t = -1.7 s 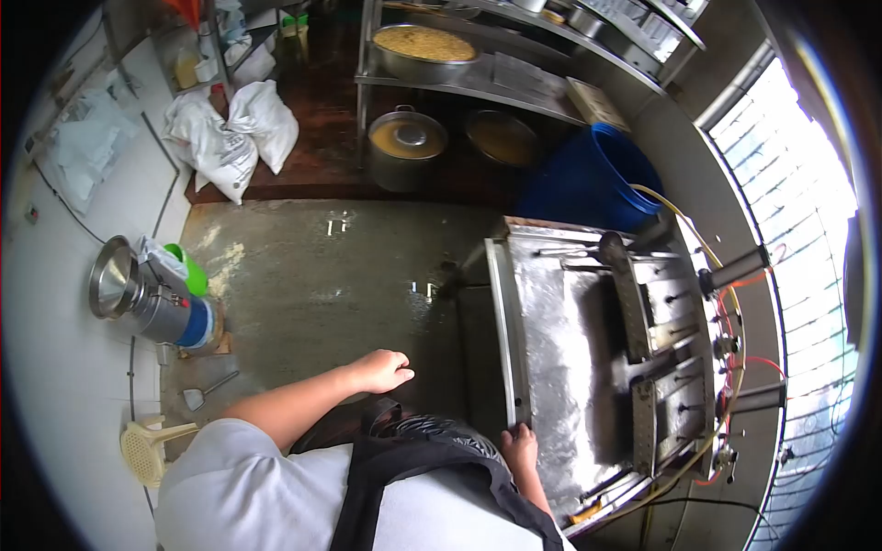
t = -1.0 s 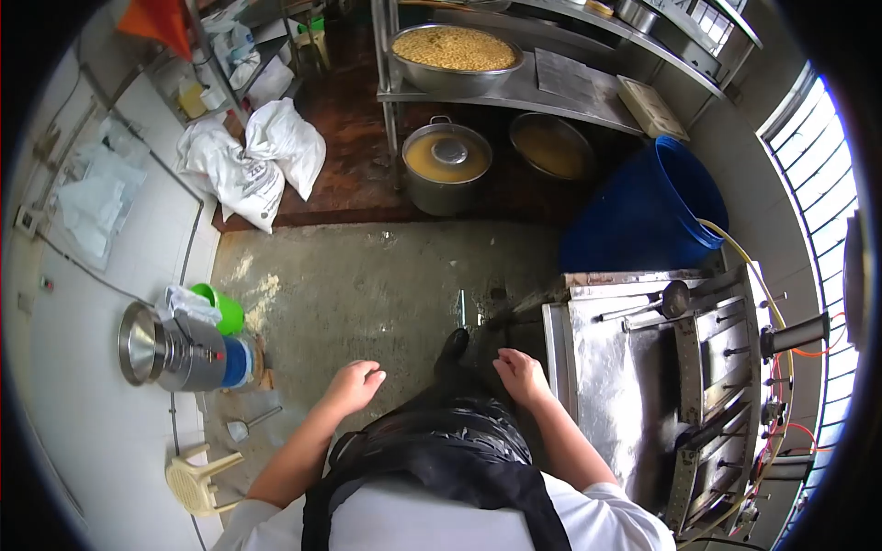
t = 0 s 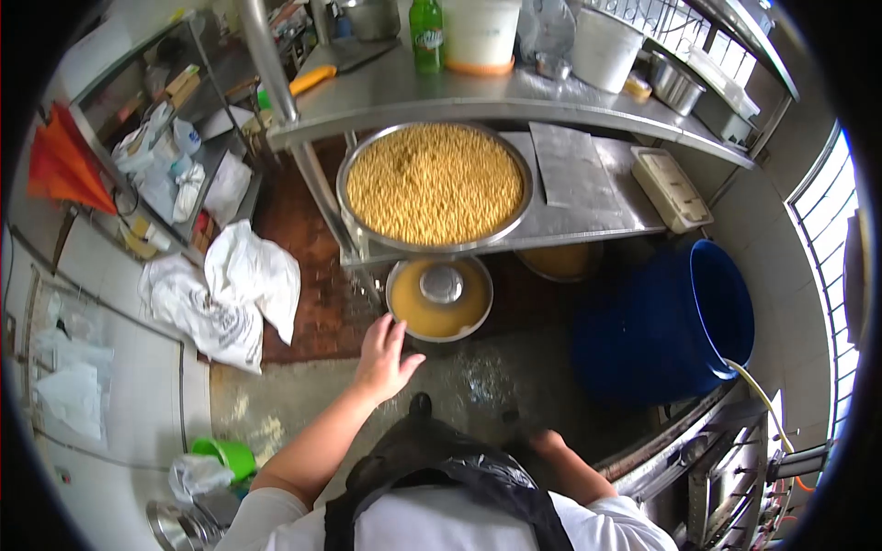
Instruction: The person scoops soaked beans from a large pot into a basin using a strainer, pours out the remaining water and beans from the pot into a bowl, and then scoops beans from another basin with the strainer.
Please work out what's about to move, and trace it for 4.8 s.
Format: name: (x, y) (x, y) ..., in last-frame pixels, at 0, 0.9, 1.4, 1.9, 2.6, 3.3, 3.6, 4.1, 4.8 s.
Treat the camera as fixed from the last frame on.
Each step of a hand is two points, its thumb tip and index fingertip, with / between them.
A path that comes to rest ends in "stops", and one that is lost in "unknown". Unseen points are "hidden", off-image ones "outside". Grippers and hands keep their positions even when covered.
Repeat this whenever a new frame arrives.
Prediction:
small green glass bottle: (427, 33) (427, 33) (427, 33) (427, 33) outside outside outside outside hidden
large plastic Sprite bottle: hidden hidden hidden outside outside outside outside outside (396, 4)
left hand: (420, 358)/(402, 323) (473, 255)/(470, 214) (475, 256)/(466, 212) (497, 91)/(480, 52) outside outside outside outside outside
right hand: (527, 442)/(533, 442) (531, 351)/(534, 356) (524, 327)/(526, 334) (543, 364)/(547, 368) (569, 419)/(570, 416) (585, 338)/(589, 342) (568, 369)/(573, 372) (575, 375)/(579, 382) (572, 373)/(576, 379)

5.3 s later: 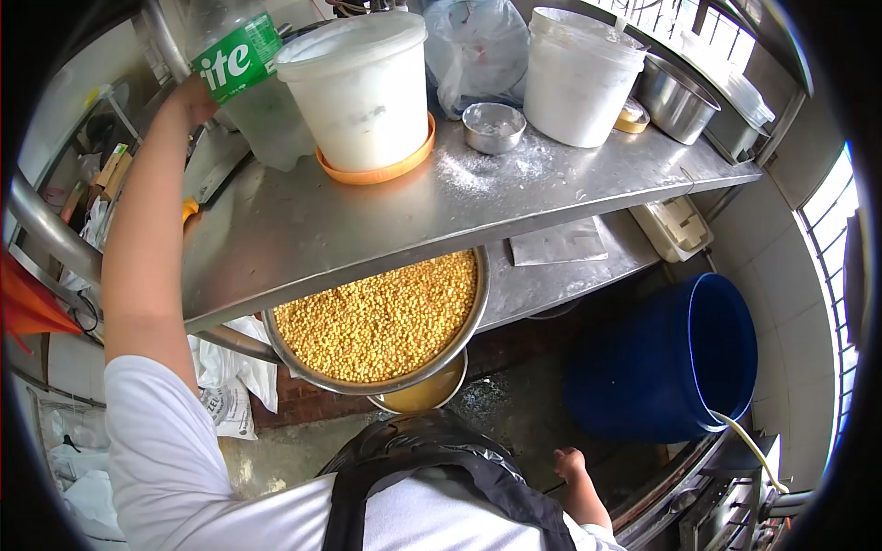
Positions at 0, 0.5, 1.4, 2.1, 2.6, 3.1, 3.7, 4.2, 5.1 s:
large plastic Sprite bottle: (245, 74) (239, 76) (237, 78) (272, 76) hidden hidden hidden hidden hidden
wide steel basin heaped with soybeans: (375, 317) (375, 317) (375, 317) (375, 317) (375, 317) (375, 317) (375, 317) (375, 317) (381, 288)
steel basin partly filled with beans: (557, 308) (557, 308) (557, 308) (557, 308) (557, 308) hidden hidden (522, 339) (518, 354)
left hand: (233, 67)/(240, 67) (241, 91)/(254, 88) (248, 104)/(254, 93) (427, 370)/(421, 337) (434, 378)/(409, 326) (423, 364)/(385, 314) (413, 365)/(375, 319) (408, 375)/(369, 331) (377, 370)/(372, 364)
right hand: (554, 452)/(558, 456) (553, 447)/(559, 448) (553, 442)/(559, 443) (542, 447)/(548, 443) (525, 393)/(532, 388) (526, 328)/(534, 312) (529, 327)/(532, 317) (499, 389)/(501, 375) (478, 253)/(459, 256)

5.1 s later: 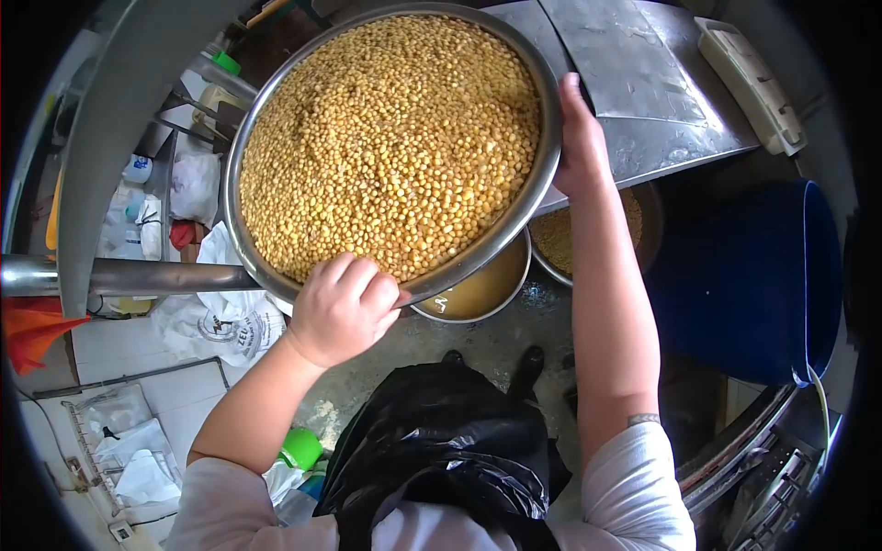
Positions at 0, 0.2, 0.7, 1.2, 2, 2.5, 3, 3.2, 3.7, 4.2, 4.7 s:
wide steel basin heaped with soybeans: (390, 149) (395, 156) (404, 168) (399, 192) (399, 192) (399, 192) hidden hidden hidden hidden hidden
small steel strainer bowl: (488, 249) (488, 249) (488, 249) (488, 249) (492, 262) (480, 261) (490, 245) (494, 239) (482, 255) (477, 271) (480, 277)
left hand: (396, 300)/(383, 295) (383, 307)/(357, 293) (439, 372)/(438, 288) (398, 308)/(404, 249) (392, 313)/(370, 245) (347, 309)/(306, 280) unknown
right hand: (562, 77)/(526, 87) (559, 118)/(543, 113) (523, 229)/(536, 202) (522, 290)/(524, 291) (500, 264)/(516, 255) (501, 260)/(489, 236) unknown

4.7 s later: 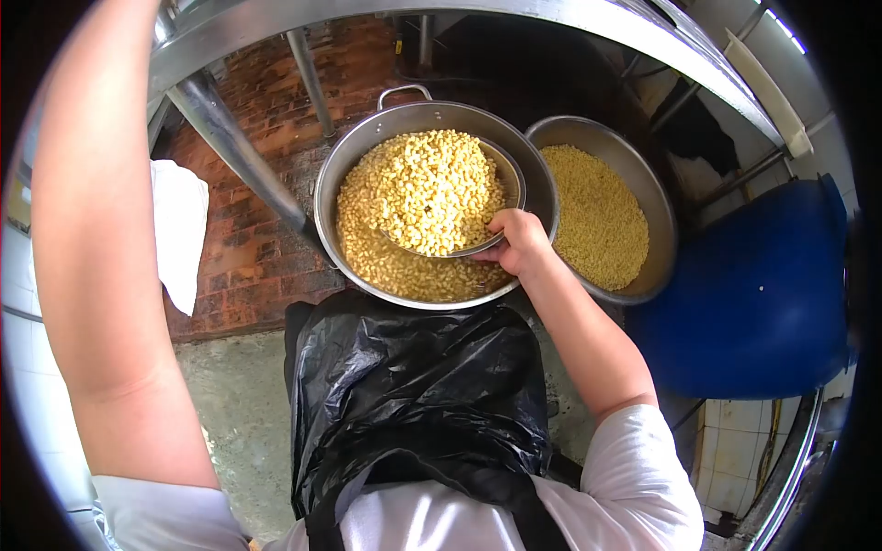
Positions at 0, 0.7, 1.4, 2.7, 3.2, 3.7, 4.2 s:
small steel strainer bowl: (448, 193) (588, 159) (662, 172) (443, 159) (461, 186) (443, 208) (436, 210)
left hand: outside outside outside (372, 223)/(364, 228) (370, 218)/(365, 224) (360, 221)/(360, 218) (360, 223)/(363, 213)
right hand: (491, 223)/(484, 214) (616, 219)/(607, 201) (671, 209)/(688, 180) (488, 177)/(469, 138) (492, 195)/(490, 187) (485, 214)/(485, 207) (483, 192)/(484, 171)

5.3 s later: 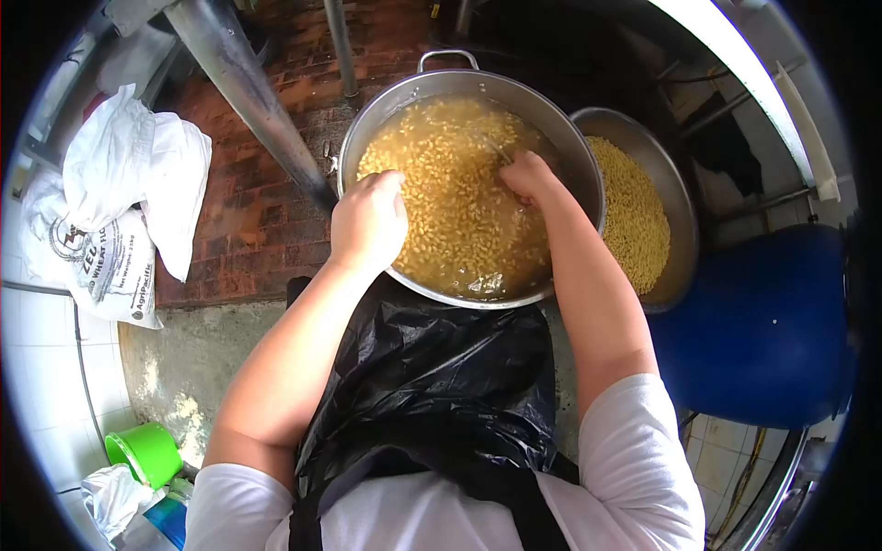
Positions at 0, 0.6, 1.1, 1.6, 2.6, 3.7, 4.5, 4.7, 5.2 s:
small steel strainer bowl: (471, 186) (449, 188) (450, 193) (488, 185) (686, 203) (490, 137) (495, 195) (482, 200) (470, 183)
right hand: (505, 170)/(509, 176) (473, 167)/(483, 157) (491, 188)/(487, 184) (541, 211)/(536, 193) (704, 231)/(730, 211) (539, 160)/(521, 113) (510, 226)/(519, 217) (508, 215)/(509, 210) (525, 211)/(520, 198)

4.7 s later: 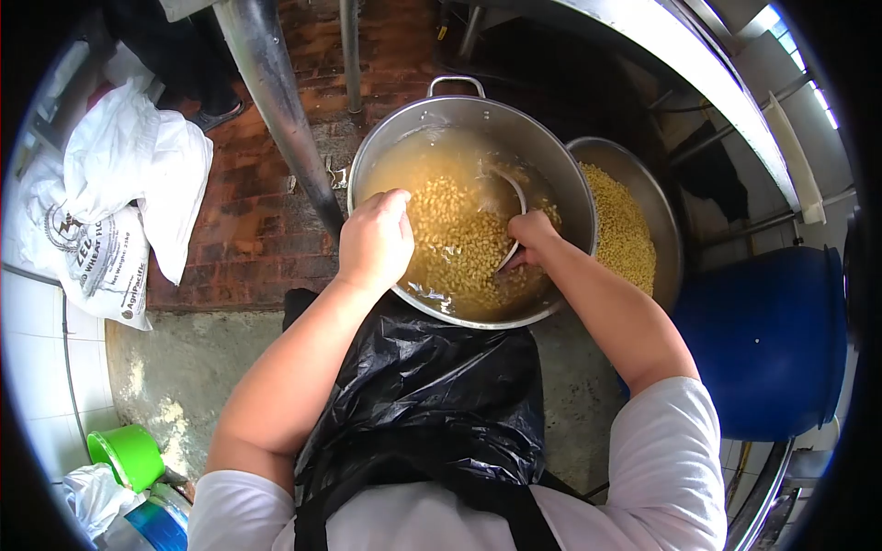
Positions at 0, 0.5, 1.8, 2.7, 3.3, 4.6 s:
small steel strainer bowl: (480, 223) (472, 207) (709, 196) (468, 170) (493, 213) (496, 205)
right hand: (504, 238)/(505, 234) (523, 236)/(517, 223) (713, 231)/(731, 203) (503, 184)/(487, 152) (515, 217)/(516, 217) (543, 244)/(531, 234)

